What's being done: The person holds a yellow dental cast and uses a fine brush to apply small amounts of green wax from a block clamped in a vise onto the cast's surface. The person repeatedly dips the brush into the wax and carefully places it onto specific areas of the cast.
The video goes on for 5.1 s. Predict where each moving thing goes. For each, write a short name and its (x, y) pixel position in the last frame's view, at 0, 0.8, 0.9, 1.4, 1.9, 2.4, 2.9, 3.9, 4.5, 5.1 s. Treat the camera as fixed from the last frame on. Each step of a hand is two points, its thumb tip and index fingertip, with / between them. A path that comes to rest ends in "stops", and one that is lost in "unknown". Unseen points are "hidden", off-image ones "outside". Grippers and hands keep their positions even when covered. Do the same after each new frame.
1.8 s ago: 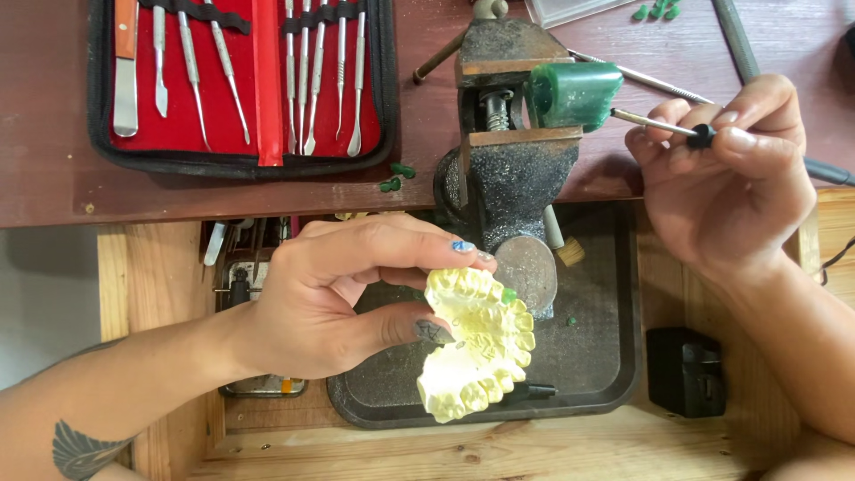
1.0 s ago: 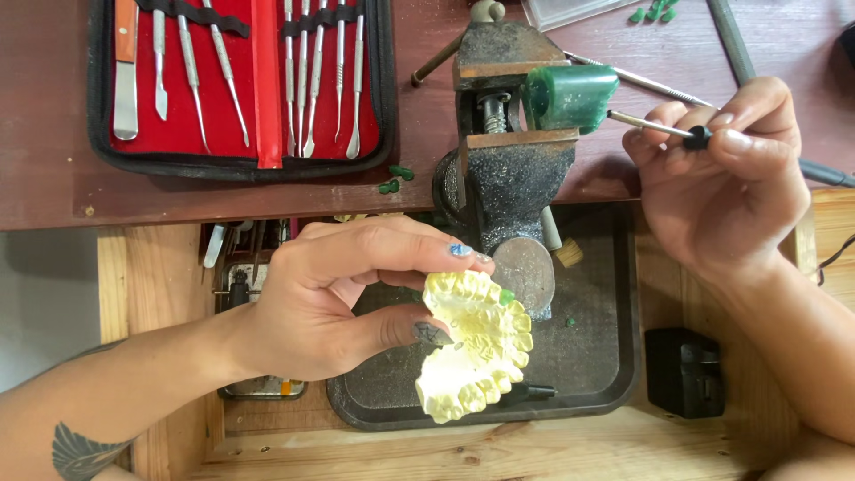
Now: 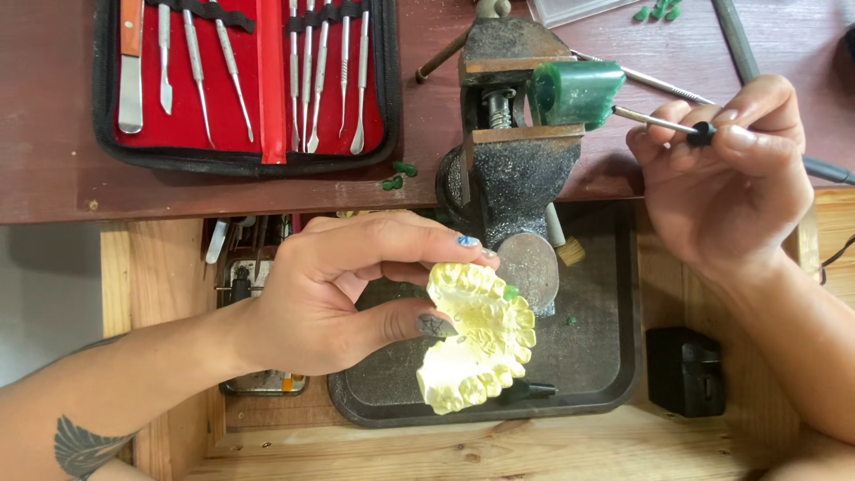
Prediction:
yellow dental cast: (478, 337) (474, 332) (466, 331) (414, 291) (447, 284) (472, 288) (476, 293) stops
black-handled wax pen with metal tip: (703, 134) (701, 136) (701, 134) (701, 136) (700, 135) (701, 133) (702, 134) (702, 136) (677, 275) (645, 312)
left hand: (442, 325)/(467, 260) (441, 319)/(466, 260) (434, 312)/(465, 254) (375, 304)/(391, 248) (425, 372)/(437, 316) (475, 344)/(471, 277) (472, 352)/(474, 285) (474, 337)/(484, 325) (484, 361)/(481, 289) (482, 377)/(477, 278)
right hand: (723, 147)/(729, 139) (721, 148)/(729, 143) (721, 149)/(726, 141) (721, 148)/(727, 146) (719, 147)/(728, 145) (721, 150)/(729, 141) (721, 149)/(729, 144) (721, 151)/(732, 142) (708, 299)/(721, 267) (668, 339)/(690, 312)

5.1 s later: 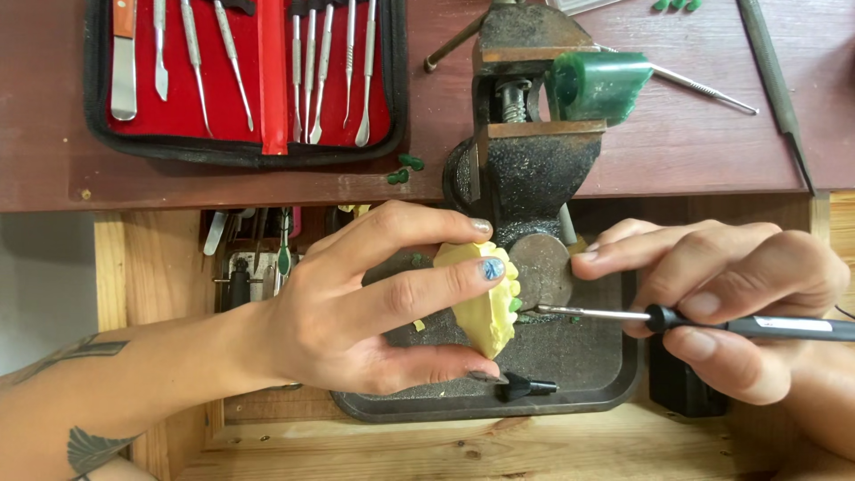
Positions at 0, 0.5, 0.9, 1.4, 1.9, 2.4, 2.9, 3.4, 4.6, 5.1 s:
black-handled wax pen with metal tip: (663, 318) (655, 326) (653, 325) (653, 321) (663, 326) (658, 334) (659, 330) (760, 182) (724, 133) (726, 132)
left hand: (490, 382)/(488, 281) (491, 381)/(486, 285) (494, 385)/(489, 285) (491, 381)/(491, 285) (499, 368)/(490, 302) (507, 352)/(500, 316) (502, 351)/(497, 317) (504, 355)/(494, 316) (500, 361)/(488, 291) (498, 373)/(489, 288)
right hand: (686, 347)/(712, 320) (676, 355)/(694, 331) (673, 353)/(695, 332) (675, 349)/(693, 329) (688, 353)/(710, 327) (683, 359)/(704, 333) (687, 357)/(708, 330) (793, 188)/(797, 177) (745, 153)/(757, 131) (742, 155)/(757, 133)

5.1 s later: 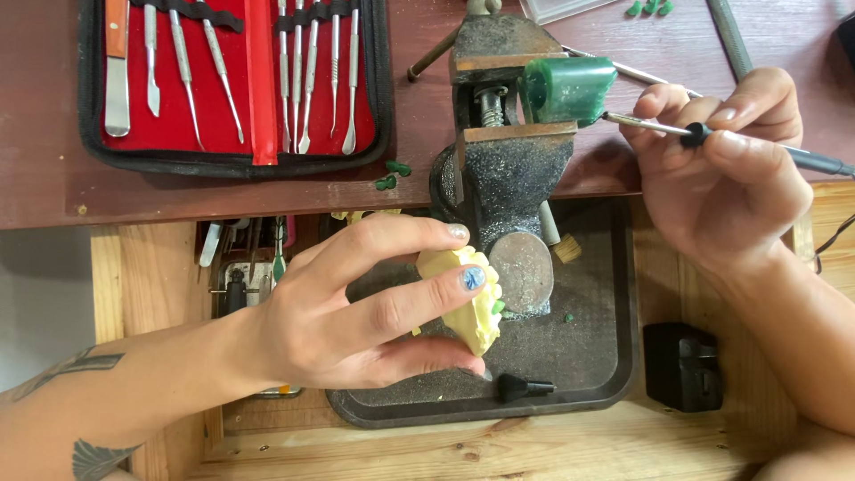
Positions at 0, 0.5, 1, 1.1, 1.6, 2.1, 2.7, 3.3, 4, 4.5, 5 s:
black-handled wax pen with metal tip: (696, 134) (696, 135) (719, 187) (690, 265) (631, 315) (625, 310) (624, 311) (627, 313) (625, 314) (627, 313) (697, 231)
right hand: (713, 155)/(726, 133) (714, 155)/(724, 136) (744, 204)/(760, 180) (708, 293)/(725, 257) (654, 338)/(668, 314) (647, 336)/(667, 309) (645, 337)/(669, 314) (650, 339)/(671, 312) (645, 342)/(668, 316) (648, 340)/(668, 313) (724, 246)/(725, 223)

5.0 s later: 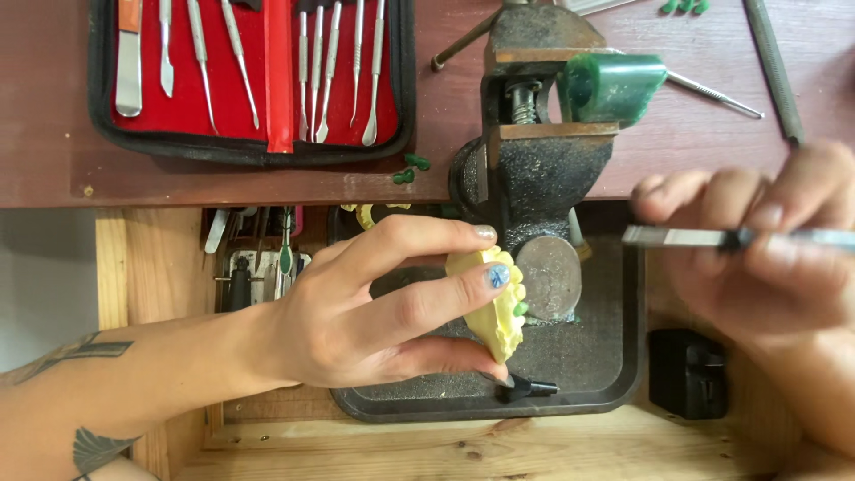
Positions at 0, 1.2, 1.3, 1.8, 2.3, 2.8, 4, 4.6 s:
black-handled wax pen with metal tip: (735, 239) (726, 142) (728, 141) (730, 142) (728, 143) (730, 145) (660, 329) (658, 325)
left hand: (505, 383)/(491, 288) (504, 366)/(496, 295) (506, 367)/(499, 293) (505, 366)/(499, 294) (504, 367)/(498, 294) (506, 368)/(496, 295) (513, 350)/(501, 303) (513, 348)/(500, 300)
right hand: (763, 256)/(766, 232) (749, 160)/(761, 144) (749, 160)/(761, 143) (751, 161)/(767, 146) (751, 163)/(763, 145) (754, 161)/(770, 148) (688, 352)/(706, 324) (682, 348)/(703, 320)

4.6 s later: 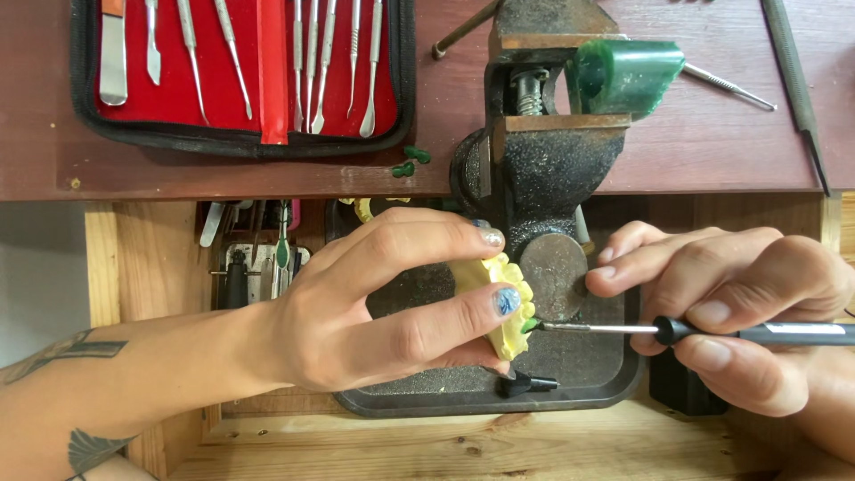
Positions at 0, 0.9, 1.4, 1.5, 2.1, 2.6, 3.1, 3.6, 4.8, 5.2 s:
black-handled wax pen with metal tip: (669, 330) (674, 323) (669, 330) (668, 331) (676, 324) (670, 324) (677, 323) (672, 325) (761, 140) (756, 126)
left hand: (516, 351)/(504, 304) (516, 346)/(500, 303) (514, 348)/(501, 308) (515, 347)/(503, 308) (515, 347)/(505, 309) (514, 344)/(503, 309) (515, 347)/(506, 310) (517, 343)/(507, 313) (501, 344)/(522, 332) (521, 358)/(512, 314)
right hand: (693, 354)/(718, 327) (699, 342)/(725, 328) (697, 357)/(718, 331) (697, 359)/(718, 328) (697, 344)/(727, 327) (699, 347)/(720, 326) (701, 342)/(727, 326) (697, 346)/(722, 326) (788, 156)/(797, 142) (780, 144)/(789, 130)

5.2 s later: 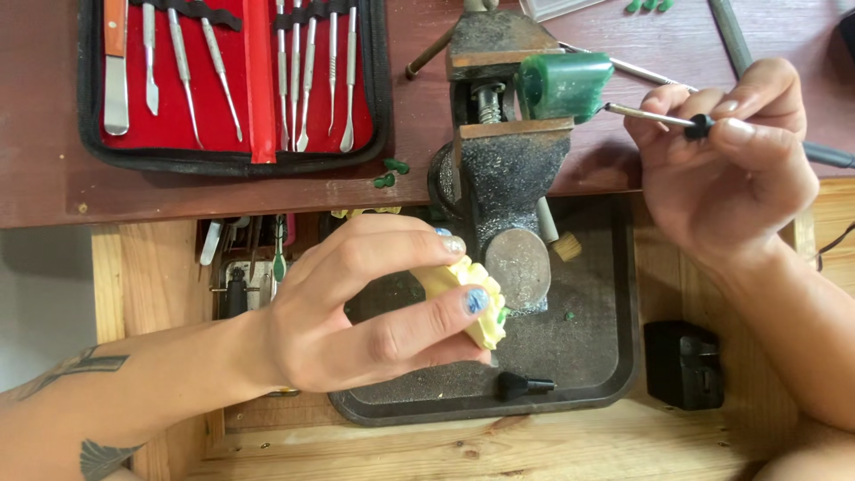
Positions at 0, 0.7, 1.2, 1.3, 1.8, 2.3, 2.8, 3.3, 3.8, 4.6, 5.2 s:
left hand: (489, 350)/(471, 307) (486, 371)/(464, 292) (489, 377)/(465, 293) (487, 371)/(465, 291) (468, 372)/(467, 293) (468, 371)/(472, 295) (465, 372)/(472, 291) (462, 369)/(471, 289) stops

